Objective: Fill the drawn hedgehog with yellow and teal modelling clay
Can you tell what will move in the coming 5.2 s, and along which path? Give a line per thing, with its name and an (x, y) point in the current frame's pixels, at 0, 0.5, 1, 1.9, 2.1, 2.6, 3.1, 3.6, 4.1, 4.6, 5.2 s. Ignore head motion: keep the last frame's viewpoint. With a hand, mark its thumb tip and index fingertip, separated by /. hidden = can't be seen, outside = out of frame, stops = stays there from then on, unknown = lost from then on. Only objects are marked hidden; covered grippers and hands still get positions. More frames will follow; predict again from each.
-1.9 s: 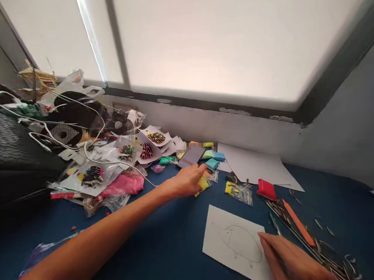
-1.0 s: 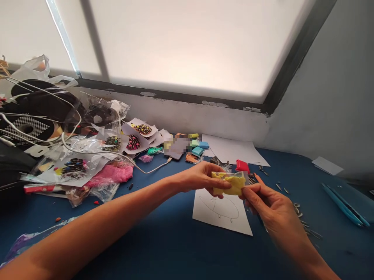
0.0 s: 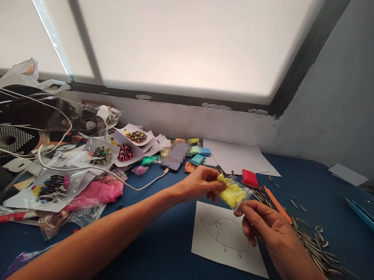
plastic bag of yellow clay: (233, 194) (246, 194) (237, 190) (235, 200) (233, 199) (231, 203) (232, 201) (232, 202) (226, 209) stops
left hand: (234, 188)/(222, 190) (258, 217)/(236, 206) (253, 218)/(244, 227) (244, 193)/(237, 195) (244, 193)/(239, 195) (242, 195)/(236, 199) (232, 207)/(235, 204) (244, 202)/(235, 197) (240, 219)/(231, 212) (248, 214)/(234, 210) (246, 214)/(234, 202)
right hand: (241, 205)/(236, 217) (242, 209)/(243, 217) (246, 204)/(247, 221) (246, 205)/(250, 206) (245, 205)/(244, 193) (241, 209)/(236, 195) (241, 208)/(235, 196) (237, 211)/(236, 203) (238, 218)/(232, 210) (242, 217)/(234, 208) (240, 215)/(230, 214)

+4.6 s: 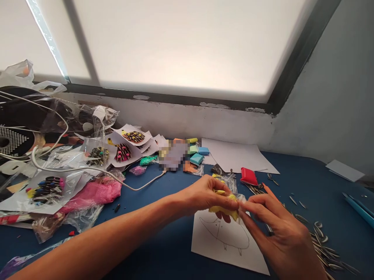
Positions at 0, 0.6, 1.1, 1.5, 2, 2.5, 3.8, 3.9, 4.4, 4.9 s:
plastic bag of yellow clay: (225, 206) (224, 206) (221, 210) (221, 214) (213, 199) (178, 183) (166, 175) stops
small piece of yellow clay: hidden hidden hidden hidden (249, 207) hidden (232, 205) (235, 206) (237, 202) (241, 205)
left hand: (246, 209)/(232, 206) (244, 209)/(232, 199) (241, 214)/(225, 202) (248, 210)/(236, 219) (230, 197)/(233, 192) (181, 176)/(186, 177) (243, 194)/(236, 209) (247, 196)/(238, 214) (248, 210)/(240, 212) (252, 219)/(246, 215)
right hand: (241, 214)/(233, 205) (238, 212)/(229, 211) (237, 213)/(227, 210) (239, 212)/(233, 210) (249, 202)/(242, 208) (247, 199)/(243, 204) (239, 203)/(241, 209) (236, 204)/(241, 212) (240, 203)/(232, 197) (241, 203)/(239, 207)

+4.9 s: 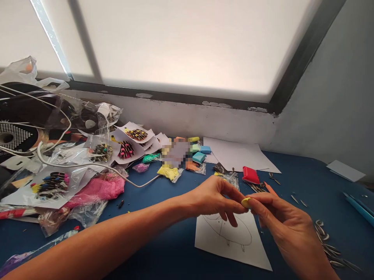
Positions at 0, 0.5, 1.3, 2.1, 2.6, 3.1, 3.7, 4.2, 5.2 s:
small piece of yellow clay: (246, 202) (242, 204) (242, 203) (245, 198) (246, 208) (238, 217) (246, 210) (246, 210) (259, 201)
paper with hedgehog drawing: (230, 231) (230, 231) (230, 231) (231, 231) (225, 212) (227, 223) (227, 221) (227, 222) (226, 218)
left hand: (257, 215)/(251, 212) (249, 215)/(245, 213) (250, 214)/(239, 216) (218, 211)/(215, 207) (210, 198)/(218, 199) (213, 202)/(214, 205) (218, 198)/(221, 187) (218, 199)/(217, 184) (228, 193)/(235, 184)
right hand: (247, 199)/(244, 204) (244, 203)/(242, 209) (245, 200)/(240, 207) (248, 196)/(247, 202) (244, 201)/(246, 206) (236, 209)/(234, 214) (242, 204)/(244, 209) (241, 206)/(244, 207) (259, 196)/(256, 195)

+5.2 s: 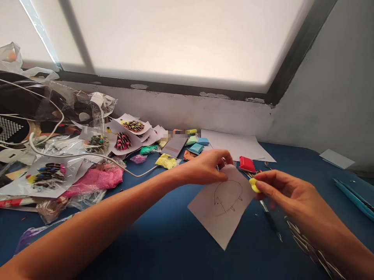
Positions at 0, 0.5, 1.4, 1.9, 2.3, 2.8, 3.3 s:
small piece of yellow clay: (255, 185) (257, 180) (226, 211) (223, 210) (222, 211) (222, 206) (221, 211)
left hand: (226, 179)/(232, 171) (212, 174)/(218, 167) (213, 181)/(218, 180) (214, 190)/(220, 192) stops
right hand: (255, 180)/(252, 180) (257, 178)/(254, 177) (225, 204)/(228, 215) (225, 208)/(223, 214) (225, 213)/(222, 214) (227, 214)/(223, 213) (224, 214)/(221, 216)

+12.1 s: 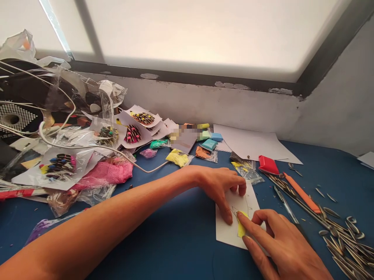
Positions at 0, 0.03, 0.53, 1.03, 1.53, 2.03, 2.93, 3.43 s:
right hand: (246, 238)/(236, 216) (246, 237)/(236, 216) (247, 226)/(235, 208) (260, 233)/(242, 214) (262, 231)/(239, 210) (254, 227)/(235, 211) (261, 225)/(233, 209) (261, 223)/(233, 209)

